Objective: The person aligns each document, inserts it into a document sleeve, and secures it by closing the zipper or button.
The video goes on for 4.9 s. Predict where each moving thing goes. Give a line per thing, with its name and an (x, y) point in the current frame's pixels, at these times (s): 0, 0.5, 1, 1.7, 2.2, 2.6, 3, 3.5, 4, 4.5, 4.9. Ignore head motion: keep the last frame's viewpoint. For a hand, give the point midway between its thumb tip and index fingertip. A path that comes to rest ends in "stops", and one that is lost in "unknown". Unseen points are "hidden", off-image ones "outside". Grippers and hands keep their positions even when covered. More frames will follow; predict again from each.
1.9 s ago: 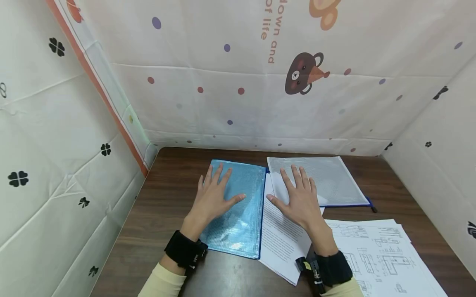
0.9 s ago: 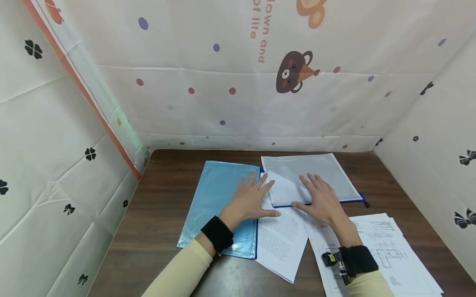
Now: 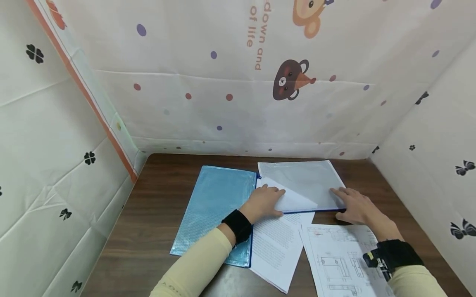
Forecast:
translucent white sleeve with blue zipper: (303, 186) (299, 184) (299, 180) (303, 174) (328, 173) (311, 177) (281, 181) (252, 183) (250, 181) (249, 183) (240, 187)
left hand: (287, 204) (284, 209) (287, 203) (289, 188) (289, 166) (260, 154) (224, 152) (197, 158) (198, 158) (193, 152) (204, 151)
right hand: (338, 205) (340, 205) (342, 200) (356, 188) (381, 175) (376, 163) (349, 162) (318, 161) (314, 161) (308, 162) (290, 166)

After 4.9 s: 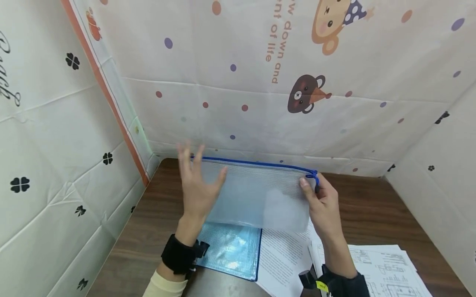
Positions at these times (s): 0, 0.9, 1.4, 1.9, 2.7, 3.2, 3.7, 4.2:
translucent white sleeve with blue zipper: (253, 196) (239, 201) (244, 200) (244, 204) (244, 203) (242, 203) (243, 203) (239, 203)
left hand: (219, 159) (288, 200) (278, 191) (274, 187) (274, 189) (276, 194) stops
right hand: (303, 178) (282, 193) (289, 187) (292, 194) (298, 196) (300, 198) (301, 202) (303, 203)

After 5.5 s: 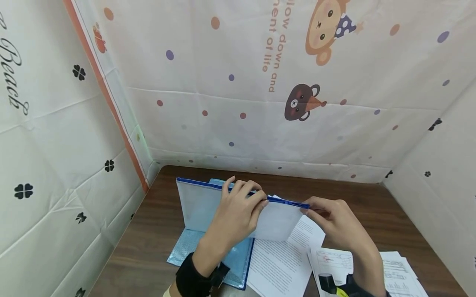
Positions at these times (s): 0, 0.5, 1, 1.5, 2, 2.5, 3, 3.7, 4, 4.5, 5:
translucent white sleeve with blue zipper: (239, 213) (243, 214) (246, 214) (248, 214) (250, 213) (253, 213) (255, 213) stops
left hand: (268, 203) (264, 201) (262, 199) (260, 198) (257, 196) (253, 193) (250, 191) (247, 190) (245, 189) stops
right hand: (305, 214) (309, 214) (313, 213) (315, 212) (317, 211) (319, 210) (322, 207) stops

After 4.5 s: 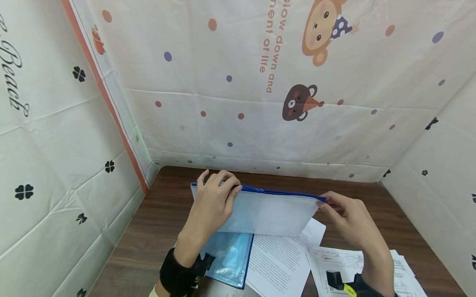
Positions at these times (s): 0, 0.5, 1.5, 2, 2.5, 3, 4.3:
translucent white sleeve with blue zipper: (255, 211) (256, 212) (258, 213) (260, 216) (265, 221) (270, 208) (282, 209)
left hand: (241, 188) (240, 188) (237, 188) (235, 190) (235, 195) (231, 182) (214, 181)
right hand: (321, 206) (322, 205) (325, 206) (328, 208) (332, 212) (334, 197) (351, 201)

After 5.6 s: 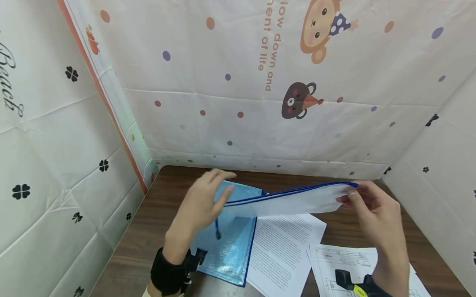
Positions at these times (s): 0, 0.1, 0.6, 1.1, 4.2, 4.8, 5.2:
translucent white sleeve with blue zipper: (283, 204) (281, 206) (286, 214) (284, 210) (227, 228) (225, 223) (224, 223)
left hand: (235, 183) (248, 194) (266, 217) (265, 214) (251, 217) (239, 196) (247, 204)
right hand: (352, 189) (348, 190) (346, 194) (342, 194) (245, 229) (245, 238) (244, 239)

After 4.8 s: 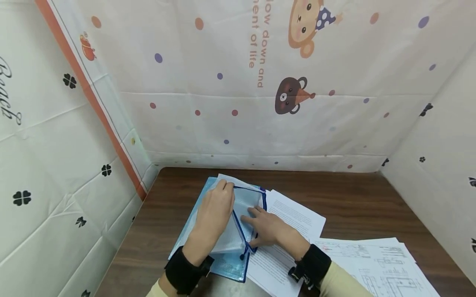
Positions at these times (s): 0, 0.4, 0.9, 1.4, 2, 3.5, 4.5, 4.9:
translucent white sleeve with blue zipper: (224, 219) (222, 220) (220, 221) (220, 221) (221, 222) (215, 220) stops
stack of technical drawing sheets: (372, 273) (372, 273) (372, 273) (372, 273) (372, 273) (363, 275) (366, 271) (370, 263)
left hand: (235, 191) (244, 199) (245, 202) (244, 204) (247, 206) (242, 204) stops
right hand: (244, 235) (244, 236) (243, 236) (243, 234) (252, 234) (361, 256) (362, 241) (368, 229)

